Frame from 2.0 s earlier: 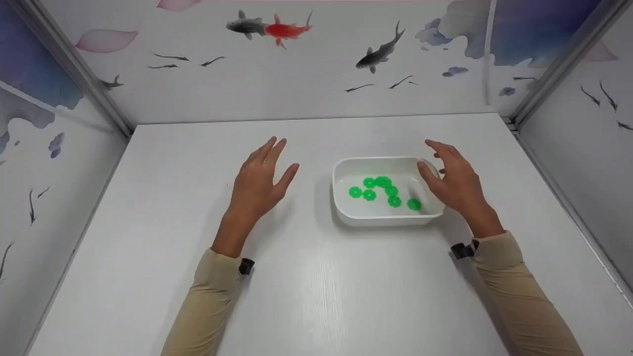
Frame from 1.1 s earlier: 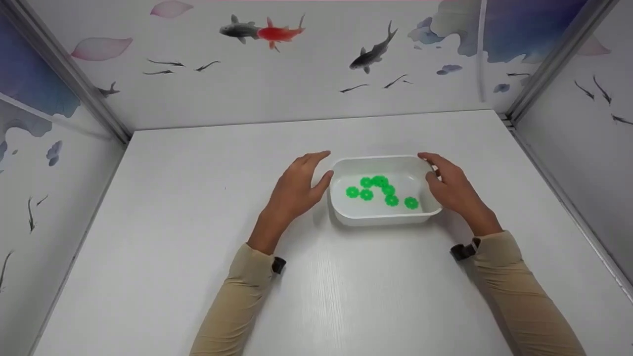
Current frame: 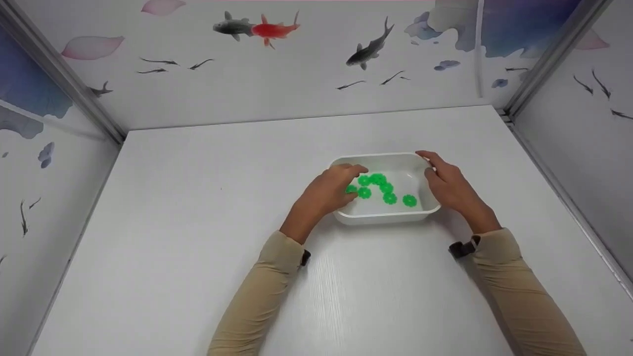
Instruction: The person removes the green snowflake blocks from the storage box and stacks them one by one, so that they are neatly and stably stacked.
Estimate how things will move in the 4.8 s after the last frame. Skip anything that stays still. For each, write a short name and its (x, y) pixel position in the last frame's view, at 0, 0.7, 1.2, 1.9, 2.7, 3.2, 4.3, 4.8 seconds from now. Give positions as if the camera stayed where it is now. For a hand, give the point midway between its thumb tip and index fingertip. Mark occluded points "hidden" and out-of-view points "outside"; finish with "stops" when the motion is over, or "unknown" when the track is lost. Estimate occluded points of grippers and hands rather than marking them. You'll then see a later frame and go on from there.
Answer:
green snowflake block: (351, 190) (351, 190) (355, 192) (356, 192) (359, 192) (358, 192) (363, 183) (349, 180)

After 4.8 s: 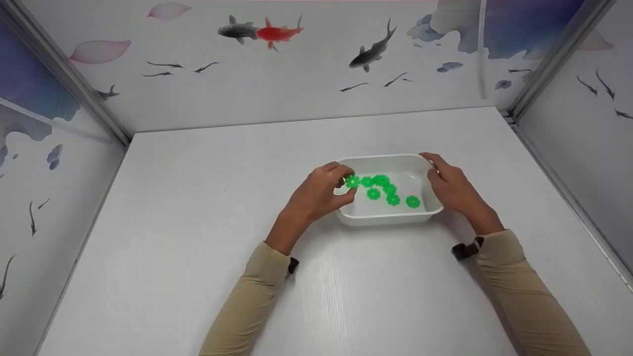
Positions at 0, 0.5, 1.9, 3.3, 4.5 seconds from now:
green snowflake block: (352, 181) (340, 182) (302, 195) stops
left hand: (358, 186) (345, 186) (310, 197) (307, 200) (313, 188)

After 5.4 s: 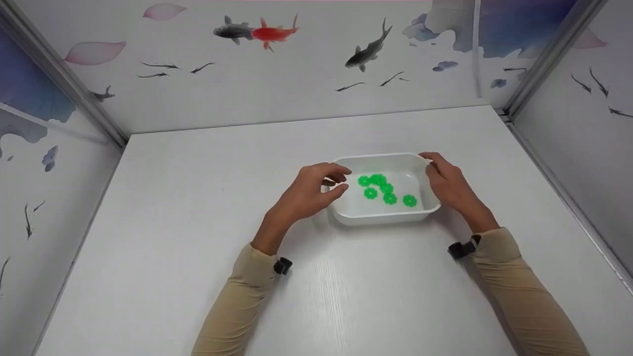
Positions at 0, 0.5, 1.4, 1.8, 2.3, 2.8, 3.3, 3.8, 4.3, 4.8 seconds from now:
left hand: (353, 183) (375, 190) (380, 192) (377, 193) (377, 193) (377, 196) (378, 198) (378, 196) stops

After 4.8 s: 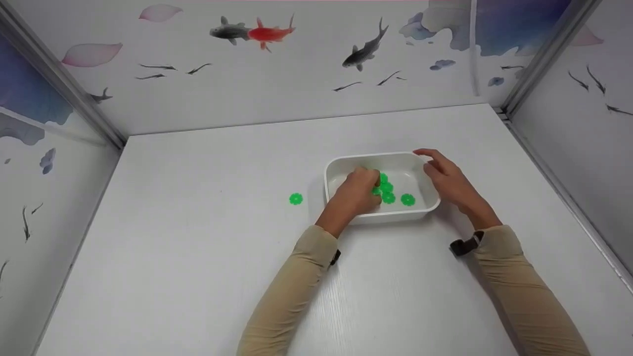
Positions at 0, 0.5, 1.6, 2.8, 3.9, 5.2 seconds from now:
green snowflake block: (377, 192) (377, 195) (372, 193) (362, 187) (320, 184) (295, 198)
left hand: (381, 194) (380, 196) (373, 198) (367, 188) (328, 186) (304, 201)

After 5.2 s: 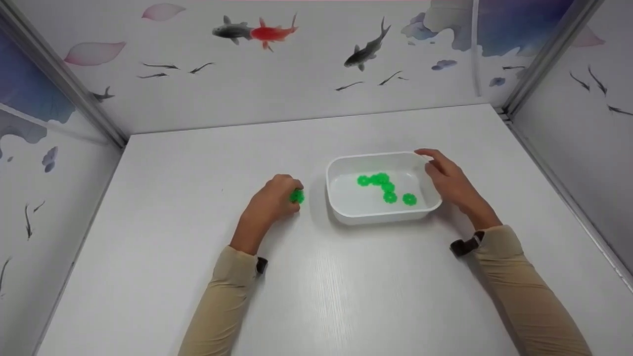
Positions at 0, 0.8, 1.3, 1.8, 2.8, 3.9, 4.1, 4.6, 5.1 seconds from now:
left hand: (305, 200) (307, 201) (309, 199) (308, 199) (310, 190) (353, 182) (361, 183) (376, 184) (375, 183)

